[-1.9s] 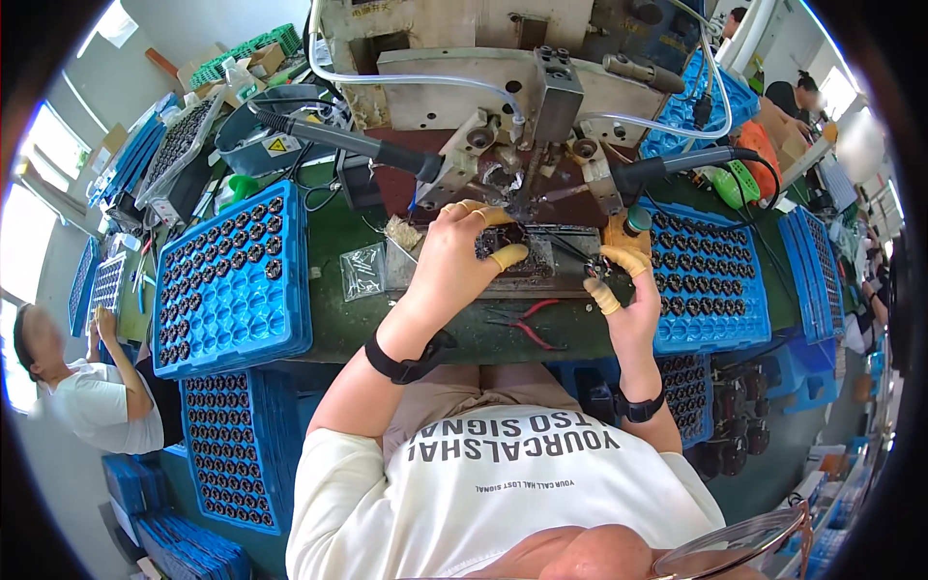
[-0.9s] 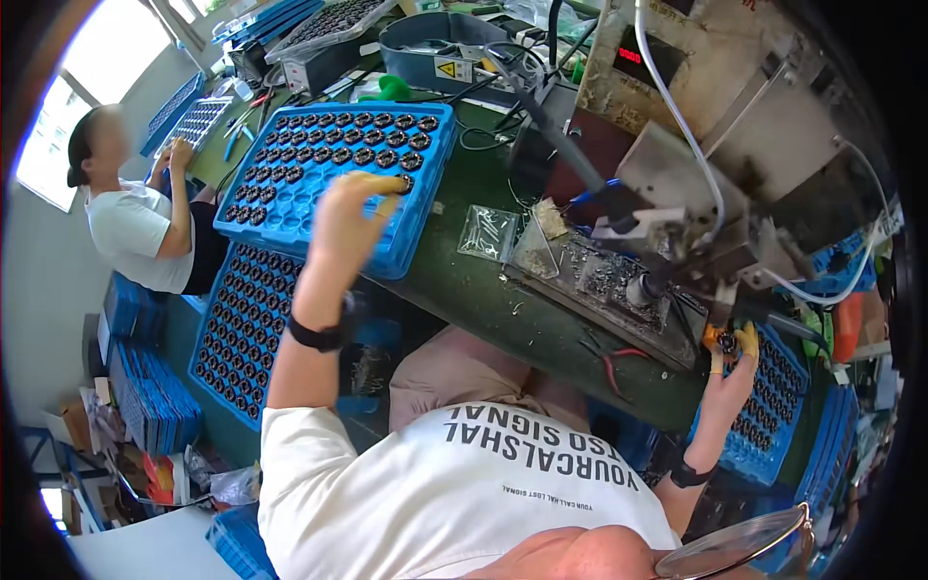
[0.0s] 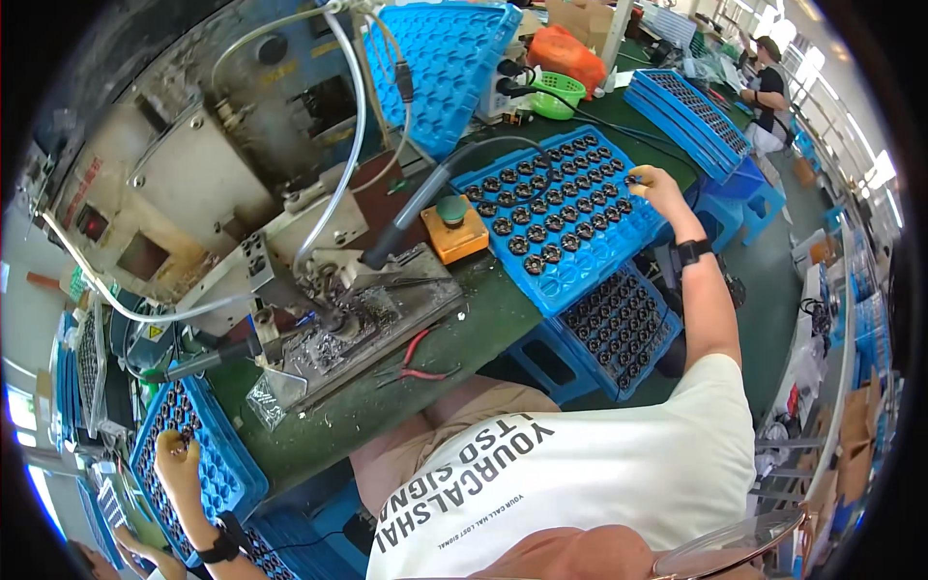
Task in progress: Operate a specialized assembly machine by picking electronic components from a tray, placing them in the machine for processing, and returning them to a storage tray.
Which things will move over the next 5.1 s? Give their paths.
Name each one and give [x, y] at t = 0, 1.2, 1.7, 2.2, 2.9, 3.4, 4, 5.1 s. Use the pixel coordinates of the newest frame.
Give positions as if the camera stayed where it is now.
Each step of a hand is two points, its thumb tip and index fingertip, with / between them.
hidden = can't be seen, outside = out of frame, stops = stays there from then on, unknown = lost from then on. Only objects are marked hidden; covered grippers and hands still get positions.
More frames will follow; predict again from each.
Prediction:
round black electronic component: [635, 181] hidden hidden hidden [628, 206] [628, 206] [628, 206] hidden
round black electronic component: [180, 444] [211, 452] [218, 452] [222, 449] hidden hidden hidden [224, 454]
left hand: [189, 444]/[175, 432] [232, 436]/[208, 430] [241, 433]/[214, 427] [243, 431]/[221, 432] [234, 441]/[220, 448] [232, 440]/[219, 446] [232, 440]/[219, 444] [245, 446]/[222, 445]
right hand: [630, 190]/[630, 174] [484, 342]/[500, 359] [455, 323]/[485, 342] [460, 320]/[494, 343] [816, 284]/[819, 254] [813, 306]/[816, 297] [808, 352]/[808, 349] [385, 311]/[383, 273]

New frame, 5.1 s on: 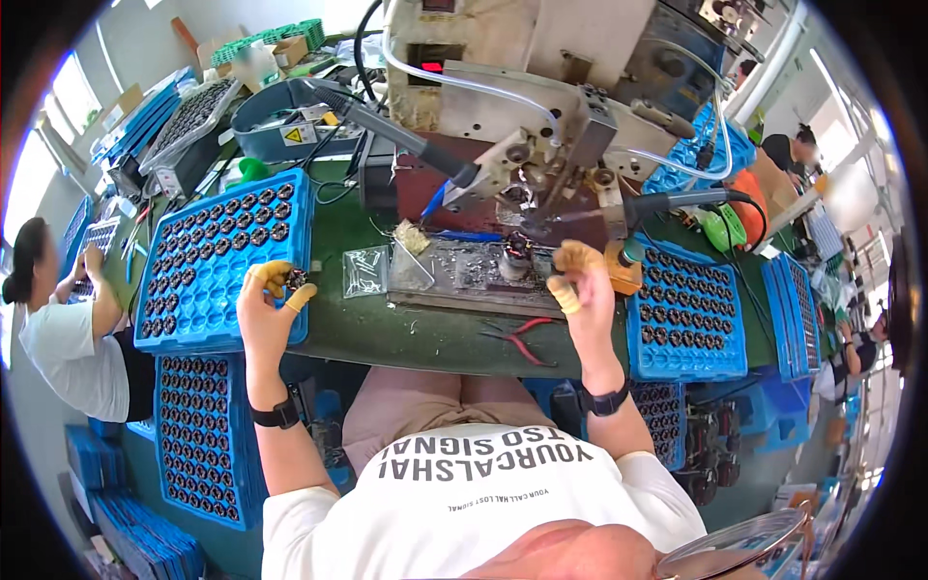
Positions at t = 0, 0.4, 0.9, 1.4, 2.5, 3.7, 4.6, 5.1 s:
round black electronic component: [516, 244] [572, 244] [567, 332] [562, 331] [628, 287] [720, 342] [733, 343] [740, 349]
round black electronic component: [294, 278] [297, 278] [513, 258] [516, 252] [508, 243] hidden hidden hidden
left hand: [311, 289]/[291, 270] [310, 287]/[290, 268] [523, 277]/[511, 234] [531, 277]/[509, 229] [525, 270]/[501, 216] [221, 245]/[208, 244] [313, 240]/[301, 208] [322, 236]/[308, 207]
right hand: [545, 281]/[560, 253] [560, 256]/[577, 230] [549, 343]/[575, 321] [544, 345]/[568, 322] [610, 298]/[633, 281] [714, 344]/[727, 325] [717, 334]/[737, 324] [719, 341]/[742, 332]

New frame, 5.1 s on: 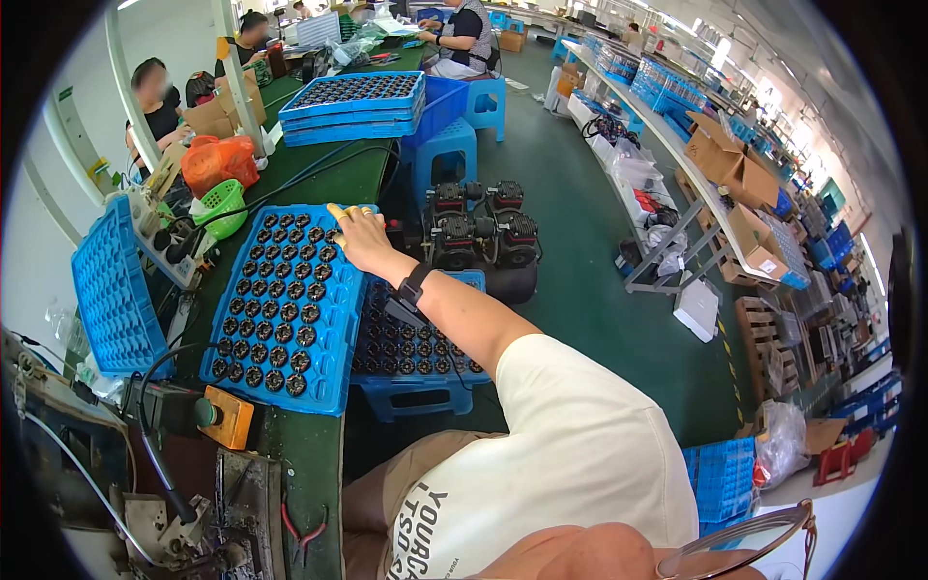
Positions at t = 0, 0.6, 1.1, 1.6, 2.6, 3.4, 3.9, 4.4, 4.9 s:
round black electronic component: hidden hidden hidden [220, 558] [220, 558] [220, 558] [229, 532] [246, 495] [221, 441]
round black electronic component: hidden hidden hidden hidden hidden outside outside [226, 552] [226, 549]
left hand: outside outside outside outside outside outside outside [242, 542]/[216, 545] [245, 540]/[212, 547]
right hand: [339, 237]/[333, 203] [337, 239]/[326, 225] [335, 240]/[320, 228] [336, 234]/[334, 202] [318, 528]/[299, 528] [247, 535]/[214, 510] [251, 533]/[215, 515] [269, 498]/[239, 475] [238, 434]/[214, 414]

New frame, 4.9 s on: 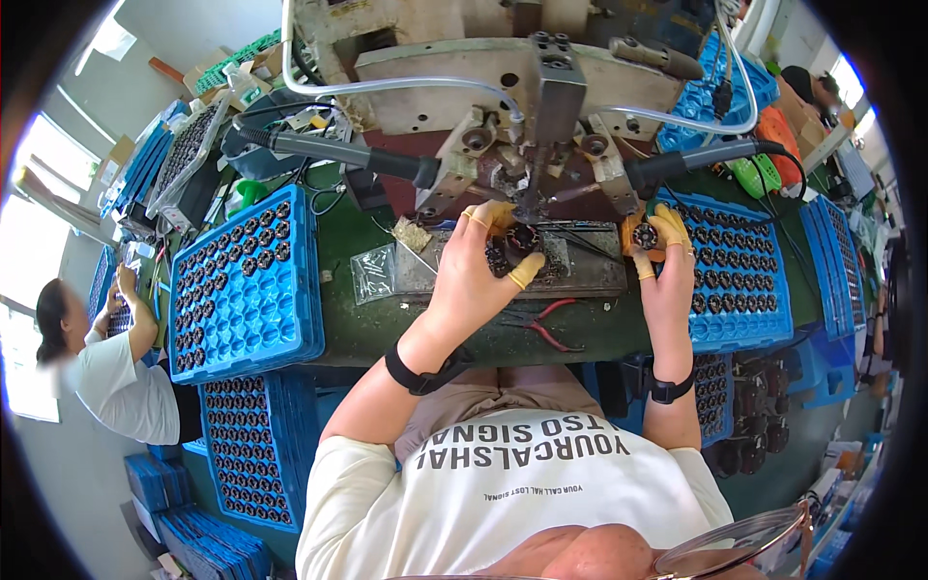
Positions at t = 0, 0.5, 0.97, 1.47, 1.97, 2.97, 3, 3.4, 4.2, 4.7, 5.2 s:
round black electronic component: [644, 235] [643, 237] [642, 236] [643, 240] [783, 333] [778, 301] [777, 302] hidden hidden hidden hidden
round black electronic component: [521, 236] [520, 242] [522, 243] [522, 243] [522, 243] [522, 243] [522, 243] [522, 243] [522, 243] [554, 233] [627, 249]
round black electronic component: [281, 251] [281, 251] [281, 251] hidden hidden hidden hidden [262, 287] [313, 287] [407, 250] [524, 236]
left hand: [532, 258]/[506, 213] [531, 260]/[531, 232] [524, 259]/[488, 201] [252, 264]/[248, 265] [306, 247]/[297, 240] [275, 269]/[258, 252] [275, 269]/[258, 252] [273, 284]/[259, 263] [325, 295]/[306, 273] [418, 263]/[401, 225] [535, 251]/[518, 211]
right hand: [637, 245]/[655, 220] [636, 251]/[654, 222] [632, 251]/[649, 224] [627, 256]/[645, 225] [769, 333]/[783, 324] [773, 307]/[778, 288] [773, 307]/[779, 287] [774, 297]/[784, 278] [588, 289]/[591, 277] [549, 247]/[567, 212] [617, 259]/[633, 231]

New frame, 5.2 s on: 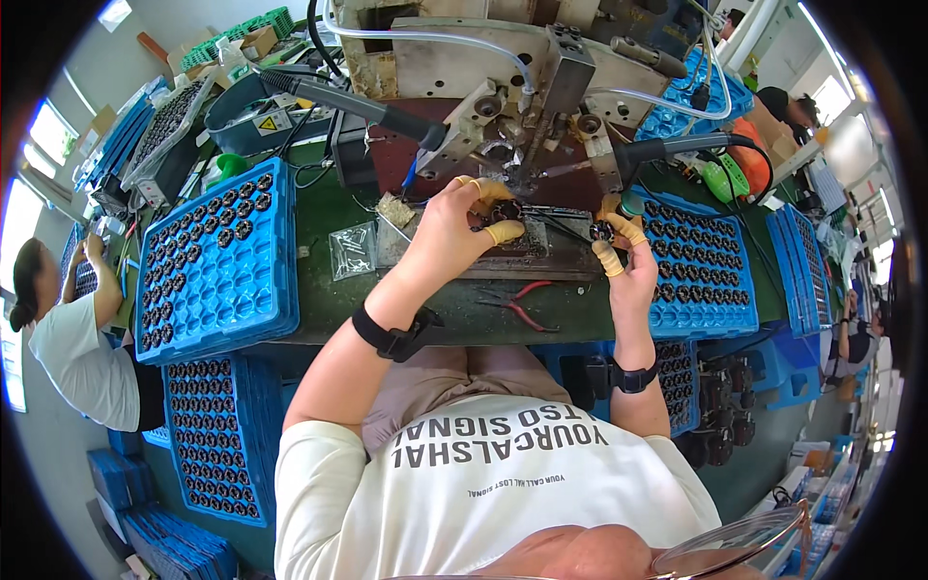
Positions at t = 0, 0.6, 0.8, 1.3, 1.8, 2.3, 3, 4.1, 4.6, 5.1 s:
round black electronic component: [602, 232] [630, 216] [579, 238] [518, 254] [506, 251] [506, 249] [640, 231] hidden hidden hidden
round black electronic component: [506, 213] [504, 214] [498, 213] [501, 215] [487, 220] [489, 222] [506, 216] stops
round black electronic component: [244, 229] [244, 229] [244, 229] [244, 229] [244, 229] [244, 229] [244, 229] [236, 211] [280, 238] [291, 242]
left hand: [515, 229]/[500, 192] [512, 233]/[493, 186] [488, 229]/[485, 197] [485, 230]/[491, 199] [482, 237]/[496, 205] [485, 237]/[488, 193] [445, 257]/[436, 219] [251, 220]/[235, 206] [290, 247]/[282, 220] [302, 245]/[293, 226]
right hand: [592, 242]/[607, 218] [624, 223]/[639, 206] [564, 248]/[583, 218] [509, 272]/[521, 234] [510, 267]/[510, 225] [511, 268]/[511, 224] [636, 234]/[647, 213] [662, 298]/[675, 285] [675, 284]/[686, 274] [684, 276]/[690, 263]

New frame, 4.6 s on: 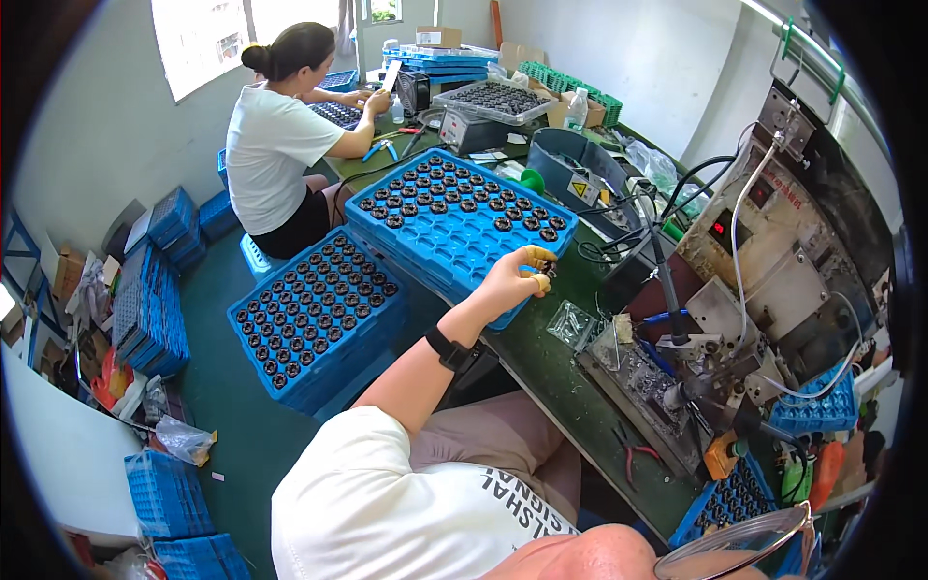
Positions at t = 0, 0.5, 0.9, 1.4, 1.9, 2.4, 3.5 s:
round black electronic component: hidden hidden [717, 538] [689, 536] [697, 528] stops
round black electronic component: [687, 391] [687, 391] [687, 391] [687, 391] [687, 391] [702, 416] [724, 456]
round black electronic component: [545, 268] [551, 279] [532, 272] [535, 270] [542, 282] [673, 369] [686, 388]
left hand: [544, 280]/[552, 259] [557, 288]/[556, 270] [537, 274]/[539, 257] [527, 277]/[532, 258] [537, 290]/[541, 267] [657, 378]/[674, 350] [630, 355]/[638, 336]
right hand: [713, 527]/[724, 527] [720, 529]/[730, 524] [713, 536]/[725, 528] [685, 540]/[698, 534] [680, 425]/[701, 411] [688, 425]/[707, 415] [720, 459]/[737, 452]

